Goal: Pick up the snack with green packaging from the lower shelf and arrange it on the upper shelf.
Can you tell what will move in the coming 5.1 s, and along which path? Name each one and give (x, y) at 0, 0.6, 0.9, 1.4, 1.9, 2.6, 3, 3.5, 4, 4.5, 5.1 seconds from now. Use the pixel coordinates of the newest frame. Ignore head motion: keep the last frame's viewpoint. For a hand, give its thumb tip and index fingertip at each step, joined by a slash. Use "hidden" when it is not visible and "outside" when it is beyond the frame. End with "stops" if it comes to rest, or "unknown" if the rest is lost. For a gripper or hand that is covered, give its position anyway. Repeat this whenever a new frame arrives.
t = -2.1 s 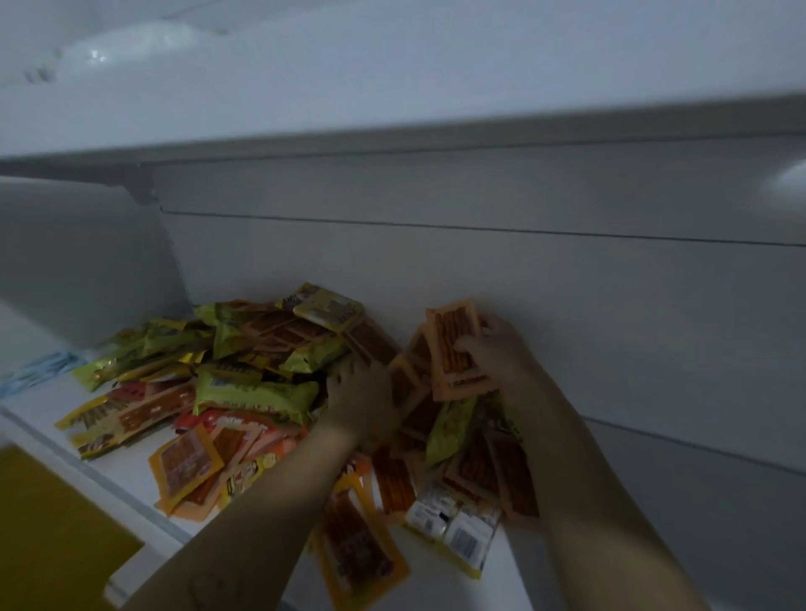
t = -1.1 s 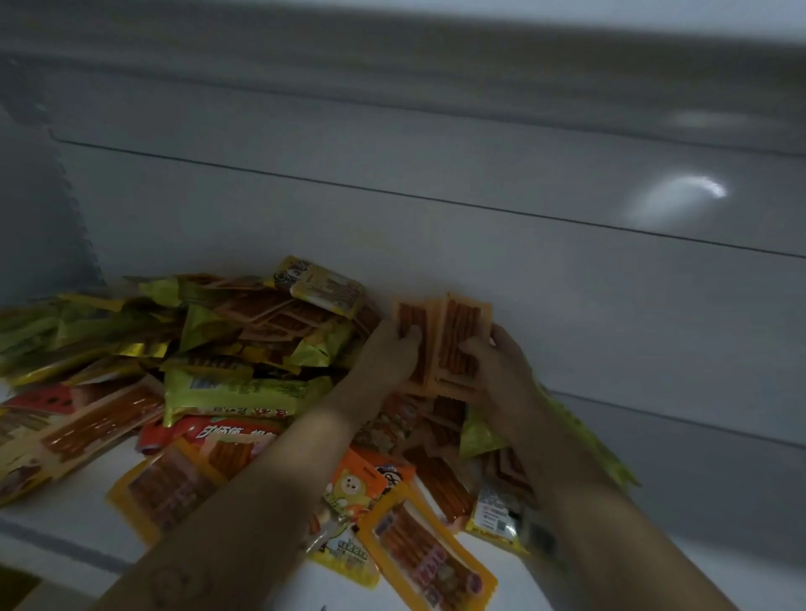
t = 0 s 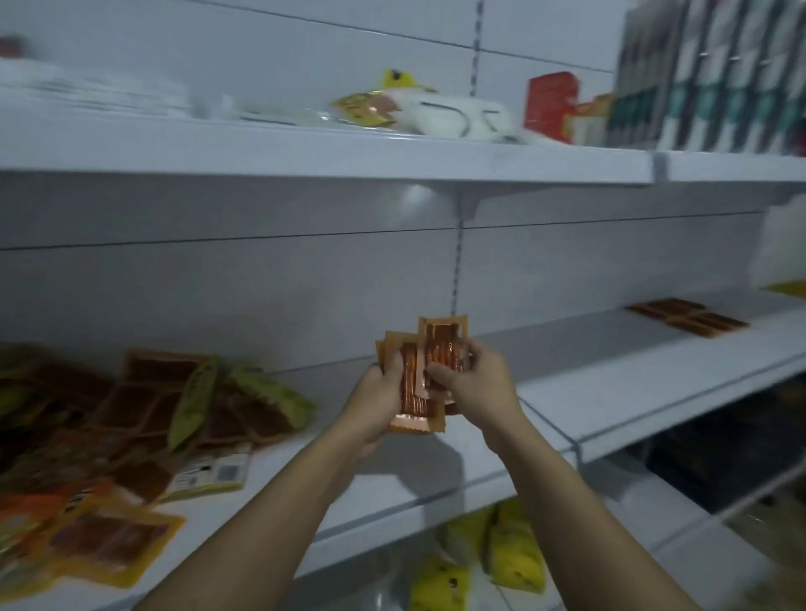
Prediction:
stack of orange snack packets: (422, 372) (691, 437) (771, 431) (757, 356) (742, 329) (724, 307) (737, 311) (747, 309) (745, 320) (714, 325) (746, 320)
orange snack packet: hidden hidden hidden hidden (770, 323) (766, 298) (728, 319) (738, 317) stops
orange snack packet: hidden hidden hidden hidden hidden hidden hidden hidden (716, 324) (722, 355) (725, 367)
left hand: (397, 348)/(425, 371) (654, 395)/(677, 422) (780, 412)/(784, 422) (759, 348)/(760, 353) (749, 322)/(748, 327) (734, 296)/(712, 301) (740, 308)/(736, 303) (756, 306)/(742, 302) (753, 321)/(731, 318) (725, 326)/(702, 322) (759, 320)/(733, 317)
right hand: (431, 367)/(437, 348) (710, 442)/(711, 422) (791, 434)/(796, 419) (780, 356)/(805, 337) (767, 325)/(772, 312) (778, 305)/(767, 294) (736, 320)/(724, 320) (774, 311)/(762, 297) (761, 325)/(750, 306) (761, 349)/(742, 335) (773, 324)/(761, 303)

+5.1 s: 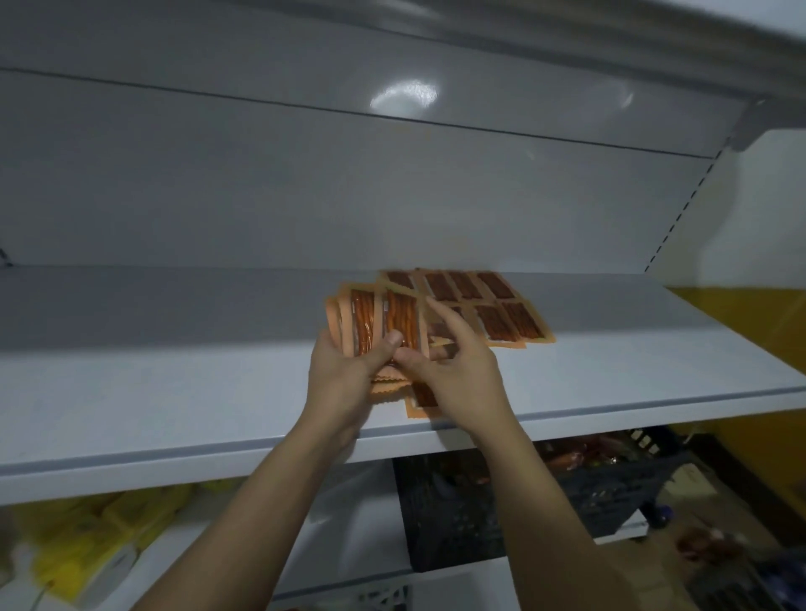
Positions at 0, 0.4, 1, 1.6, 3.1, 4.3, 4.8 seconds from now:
stack of orange snack packets: (375, 330) (419, 332) (457, 344) (438, 362) (502, 346) (369, 253) (370, 263)
orange snack packet: (403, 325) (495, 359) (480, 379) stops
orange snack packet: hidden hidden (477, 337) (541, 368) (526, 373) stops
orange snack packet: hidden hidden hidden hidden (522, 348) (434, 268) (410, 282)
left hand: (399, 335)/(387, 319) (426, 333)/(412, 323) (482, 344)/(440, 334) (443, 353)/(435, 345) (514, 341)/(482, 321) (385, 259)/(369, 260) (382, 264)/(356, 264)
right hand: (404, 349)/(422, 303) (501, 368)/(508, 332) (517, 350)/(512, 320) (543, 361)/(535, 334) (566, 348)/(560, 334) (433, 269)/(433, 255) (409, 279)/(406, 273)

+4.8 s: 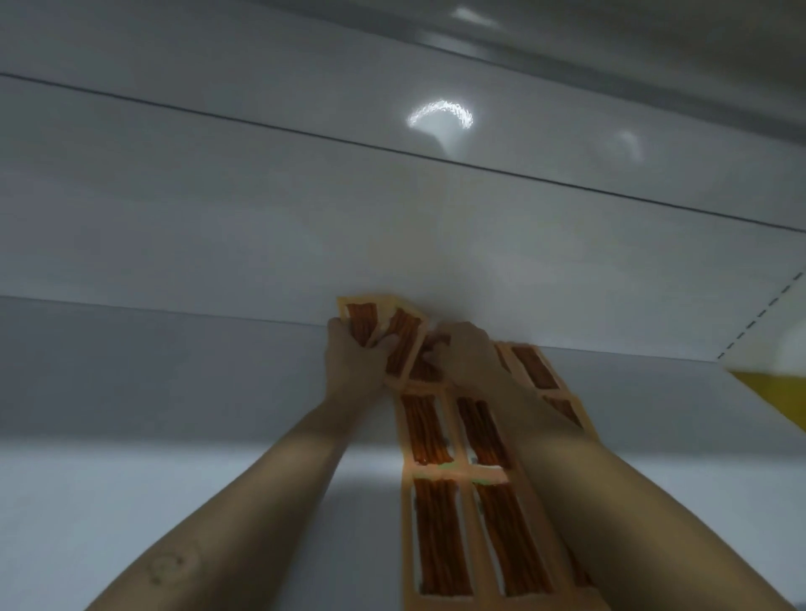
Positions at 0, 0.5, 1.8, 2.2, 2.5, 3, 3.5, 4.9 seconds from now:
stack of orange snack packets: (380, 333) (392, 305) (469, 355) (467, 356) (470, 357) (478, 365) hidden hidden
orange snack packet: (402, 340) (450, 311) (511, 360) (502, 361) (506, 362) (514, 363) hidden hidden
left hand: (395, 335)/(363, 331) (404, 317)/(391, 316) (484, 382)/(486, 359) (475, 385)/(479, 362) (474, 384)/(478, 359) (472, 380)/(464, 341) (432, 425)/(401, 346) unknown
right hand: (427, 353)/(425, 342) (454, 318)/(461, 278) (519, 362)/(514, 353) (501, 364)/(500, 359) (505, 358)/(501, 347) (503, 370)/(517, 317) (443, 394)/(458, 316) unknown

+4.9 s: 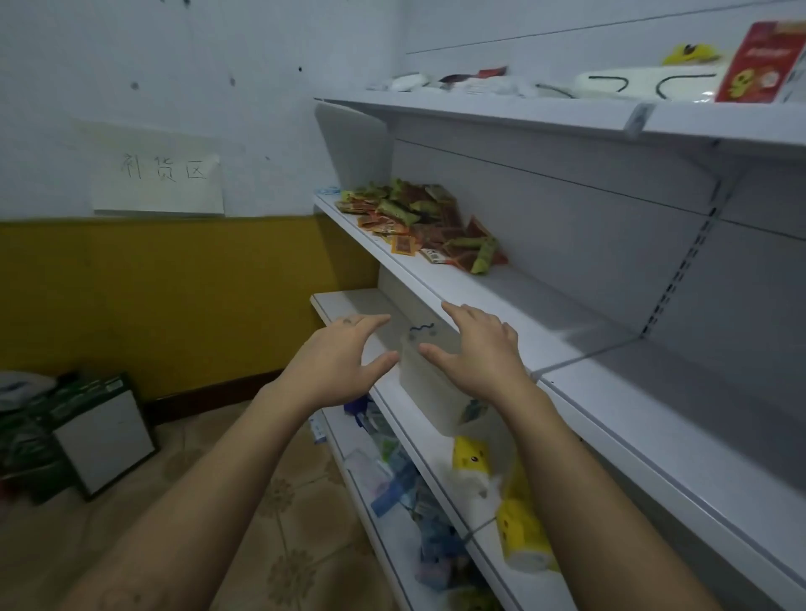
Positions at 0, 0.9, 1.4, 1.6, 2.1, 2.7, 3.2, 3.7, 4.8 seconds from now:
green snack pack: (398, 213) (398, 213) (398, 213) (398, 213) (398, 213) (405, 208) (408, 193) (438, 211) (423, 209)
green snack pack: hidden (424, 208) (424, 208) (424, 208) (424, 208) (427, 199) (444, 173) (437, 202) (412, 219)
green snack pack: (484, 257) (484, 257) (484, 257) (484, 257) (484, 257) (484, 257) (484, 257) (484, 257) (476, 219)
left hand: (402, 348)/(393, 304) (406, 257)/(403, 242) (396, 233)/(397, 222) (388, 222)/(392, 213) (391, 214)/(403, 205) (394, 212)/(406, 201) (420, 179)/(409, 188) (444, 194)/(452, 210) (430, 198)/(429, 208)
right hand: (419, 339)/(444, 296) (410, 251)/(425, 238) (406, 228)/(420, 219) (402, 227)/(414, 223) (412, 211)/(423, 202) (423, 200)/(426, 191) (442, 180)/(445, 168) (439, 231)/(437, 214) (466, 224)/(474, 220)

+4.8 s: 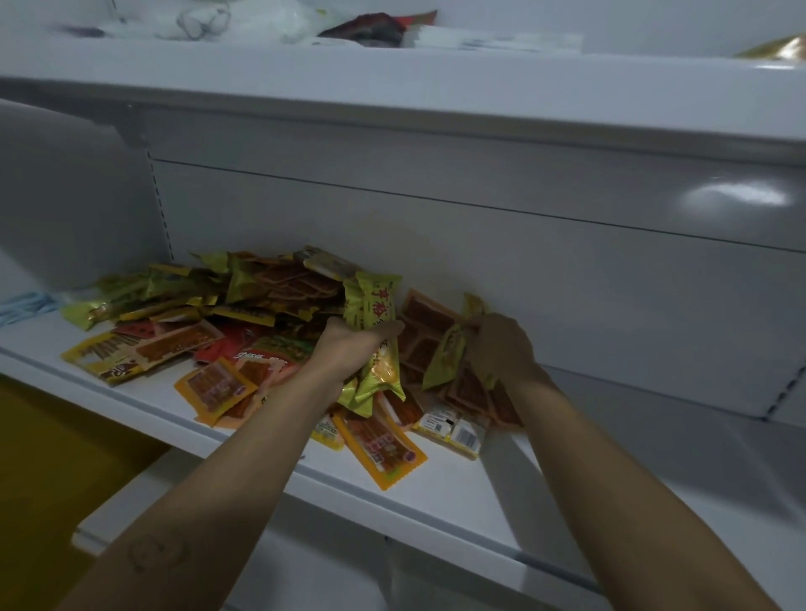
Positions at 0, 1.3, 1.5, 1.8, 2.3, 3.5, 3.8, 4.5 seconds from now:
green snack pack: (379, 334) (557, 328) (691, 380) outside outside outside outside outside
green snack pack: (354, 359) (532, 351) (646, 391) outside outside outside outside outside
green snack pack: (445, 357) (605, 326) (728, 385) outside outside outside outside outside
green snack pack: (475, 315) (653, 339) (785, 433) outside hidden outside outside outside
left hand: (407, 316)/(377, 322) (616, 325)/(586, 345) (787, 386)/(730, 400) outside unknown
right hand: (468, 333)/(463, 314) (624, 349)/(650, 312) (799, 419)/(784, 371) outside unknown

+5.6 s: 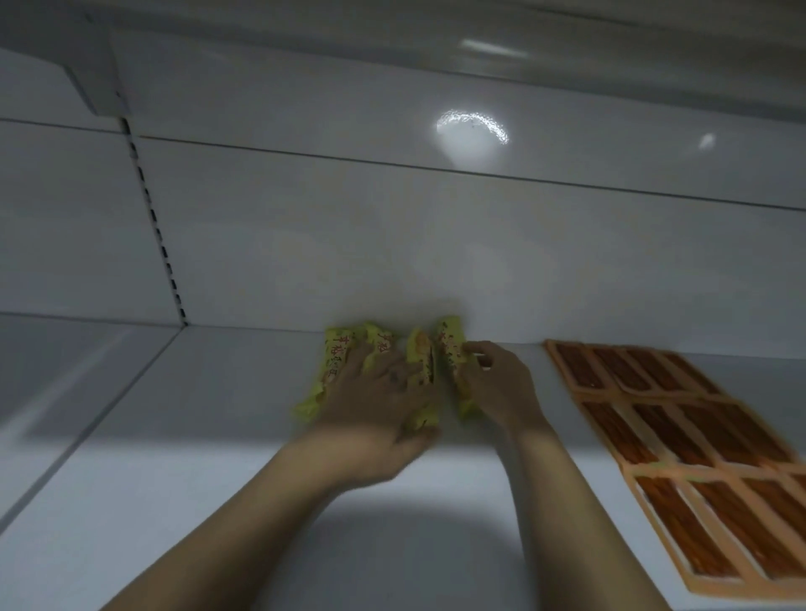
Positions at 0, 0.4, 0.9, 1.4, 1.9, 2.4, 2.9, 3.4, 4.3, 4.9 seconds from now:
green snack pack: (378, 353) (369, 356) (378, 347) (376, 348) (377, 355) (376, 357) (375, 360) (377, 370) (408, 350) (429, 337)
green snack pack: (327, 372) (326, 367) (332, 378) (338, 374) (343, 378) (338, 379) (332, 355) (323, 358) (343, 362) (343, 362)
green snack pack: (422, 372) (402, 370) (424, 361) (437, 371) (442, 364) (442, 366) (433, 366) (425, 366) (459, 333) (454, 393)
green snack pack: (455, 362) (451, 369) (469, 367) (474, 366) (475, 363) (474, 364) (464, 354) (453, 358) (480, 381) (488, 363)
left hand: (433, 433)/(433, 397) (405, 415)/(409, 375) (455, 406)/(420, 347) (434, 389)/(405, 375) (446, 389)/(427, 369) (439, 394)/(437, 378) (399, 390)/(385, 343) (396, 402)/(377, 372) (438, 367)/(442, 303) (469, 363)/(433, 345)
right hand: (462, 360)/(460, 344) (445, 373)/(447, 344) (466, 386)/(471, 356) (465, 388)/(466, 363) (470, 387)/(465, 360) (470, 383)/(466, 363) (433, 361)/(435, 339) (419, 391)/(420, 367) (503, 304)/(480, 314) (490, 373)/(483, 357)

